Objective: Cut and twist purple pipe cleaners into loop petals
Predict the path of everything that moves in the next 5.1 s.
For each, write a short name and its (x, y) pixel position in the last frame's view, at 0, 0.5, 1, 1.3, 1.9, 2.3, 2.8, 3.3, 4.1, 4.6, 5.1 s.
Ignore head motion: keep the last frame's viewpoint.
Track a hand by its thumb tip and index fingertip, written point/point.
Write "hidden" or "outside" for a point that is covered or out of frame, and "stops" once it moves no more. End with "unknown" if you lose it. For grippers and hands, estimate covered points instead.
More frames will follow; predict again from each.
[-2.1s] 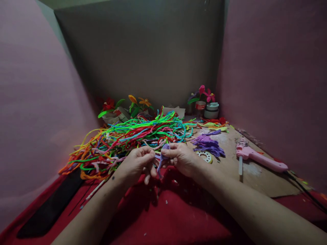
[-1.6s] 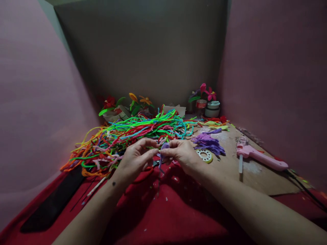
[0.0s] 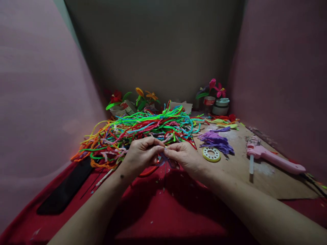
light purple pipe cleaner petal: (165, 149) (162, 147) (164, 148) (162, 146) (163, 152) (163, 151) (163, 153) (170, 143) (177, 136) (169, 144) (170, 142)
left hand: (164, 148)/(164, 149) (166, 149)/(166, 152) (166, 148)/(165, 152) (167, 149)/(162, 155) (166, 145)/(165, 150) (163, 143)/(163, 147) (165, 151)/(166, 154) (166, 150)/(164, 156) (179, 151)/(173, 157) (170, 142)/(169, 144) (170, 146)/(168, 147)
right hand: (163, 152)/(169, 164) (163, 156)/(165, 165) (164, 158)/(166, 167) (160, 156)/(166, 169) (161, 156)/(167, 167) (161, 156)/(166, 166) (162, 160)/(166, 165) (168, 145)/(172, 152) (172, 140)/(173, 141) (172, 141)/(171, 145) (170, 148)/(171, 151)

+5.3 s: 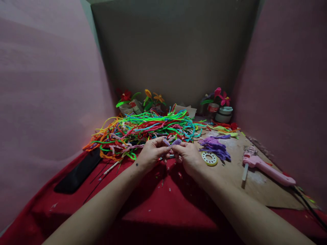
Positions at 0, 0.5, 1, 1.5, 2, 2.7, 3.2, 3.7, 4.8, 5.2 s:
light purple pipe cleaner petal: (173, 143) (173, 144) (175, 145) (170, 148) (174, 144) (180, 125) (222, 125) (219, 134) stops
left hand: (172, 148)/(171, 149) (169, 146)/(169, 155) (169, 154)/(169, 153) (166, 146)/(171, 159) (168, 150)/(169, 158) (174, 133)/(174, 134) (219, 128)/(214, 130) (205, 112)/(203, 113) (167, 130)/(166, 122) (167, 133)/(168, 128)
right hand: (172, 148)/(176, 152) (172, 148)/(172, 150) (171, 148)/(177, 153) (168, 149)/(170, 153) (168, 147)/(169, 150) (176, 142)/(174, 148) (165, 149)/(160, 145) unknown

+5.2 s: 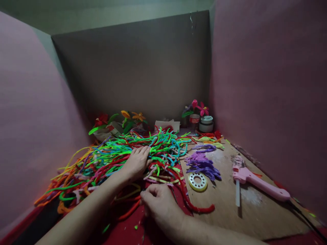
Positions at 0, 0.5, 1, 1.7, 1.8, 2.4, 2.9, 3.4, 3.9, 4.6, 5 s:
long light purple pipe cleaner: hidden hidden hidden hidden hidden hidden hidden hidden (140, 111) (193, 143) (198, 144)
left hand: (150, 157)/(151, 150) (157, 142)/(156, 131) (150, 164)/(157, 147) (148, 168)/(157, 151) (149, 167)/(157, 151) (151, 163)/(156, 149) (156, 169)/(154, 150) (151, 169)/(153, 153) (150, 165)/(153, 150) stops
right hand: (144, 195)/(142, 204) (143, 194)/(143, 203) (142, 197)/(142, 206) (141, 198)/(144, 208) (141, 198)/(144, 208) (141, 184)/(143, 198) (151, 135)/(148, 135) (136, 144)/(137, 142) (143, 103)/(141, 103) (194, 137)/(193, 136) (200, 140)/(201, 138)

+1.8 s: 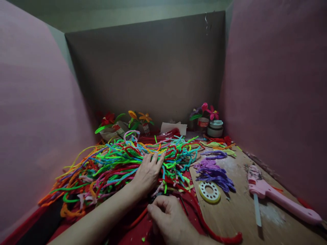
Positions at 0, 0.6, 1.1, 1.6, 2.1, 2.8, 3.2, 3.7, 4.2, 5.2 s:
long light purple pipe cleaner: hidden hidden hidden hidden (149, 112) (203, 148) (207, 149) (208, 149) (209, 134) (177, 202)
left hand: (156, 171)/(164, 154) (159, 167)/(163, 152) (163, 173)/(161, 153) (158, 173)/(160, 157) (157, 169)/(161, 153) (159, 168)/(162, 151) (159, 167)/(162, 151) (158, 167)/(163, 151) (156, 159)/(160, 148) (165, 207)/(172, 205)
right hand: (150, 206)/(154, 219) (153, 193)/(154, 209) (158, 137)/(156, 138) (143, 145)/(143, 144) (153, 104)/(151, 104) (204, 142)/(203, 141) (209, 145)/(210, 143) (210, 143)/(211, 143) (209, 128)/(206, 129) (166, 177)/(164, 181)

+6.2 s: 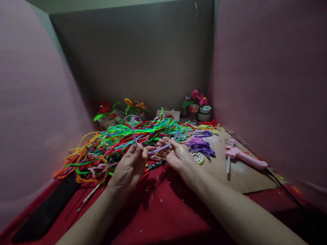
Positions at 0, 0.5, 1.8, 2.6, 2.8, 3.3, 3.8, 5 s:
long light purple pipe cleaner: (146, 152) (151, 165) (136, 156) (133, 159) (131, 159) (131, 162) (142, 148) (139, 149)
left hand: (144, 149)/(144, 150) (143, 148)/(143, 149) (133, 140)/(135, 146) (126, 141)/(130, 145) (126, 140)/(129, 144) (124, 140)/(127, 143) (151, 155)/(152, 156) (149, 155)/(150, 159)
right hand: (170, 140)/(166, 139) (160, 144)/(156, 147) (145, 166)/(150, 169) (143, 172)/(147, 171) (143, 172)/(143, 169) (140, 173)/(145, 176) (147, 163)/(152, 170) (152, 156)/(153, 157)

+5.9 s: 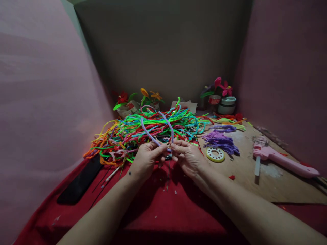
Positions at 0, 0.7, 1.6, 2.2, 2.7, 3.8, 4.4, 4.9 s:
long light purple pipe cleaner: (162, 142) (158, 137) (156, 138) (158, 138) (168, 142) (158, 144) (161, 145) (164, 151)
left hand: (168, 146)/(168, 149) (166, 145)/(165, 145) (164, 143)/(162, 148) (166, 144)/(163, 147) (167, 152)/(172, 152) (164, 152)/(164, 155) (163, 148)/(161, 151) (164, 156)/(164, 159)
right hand: (170, 146)/(173, 144) (167, 151)/(167, 151) (165, 157)/(169, 156) (165, 153)/(165, 155) (168, 154)/(170, 157) (165, 154)/(167, 160) (166, 151)/(165, 154) (163, 155)/(158, 153)

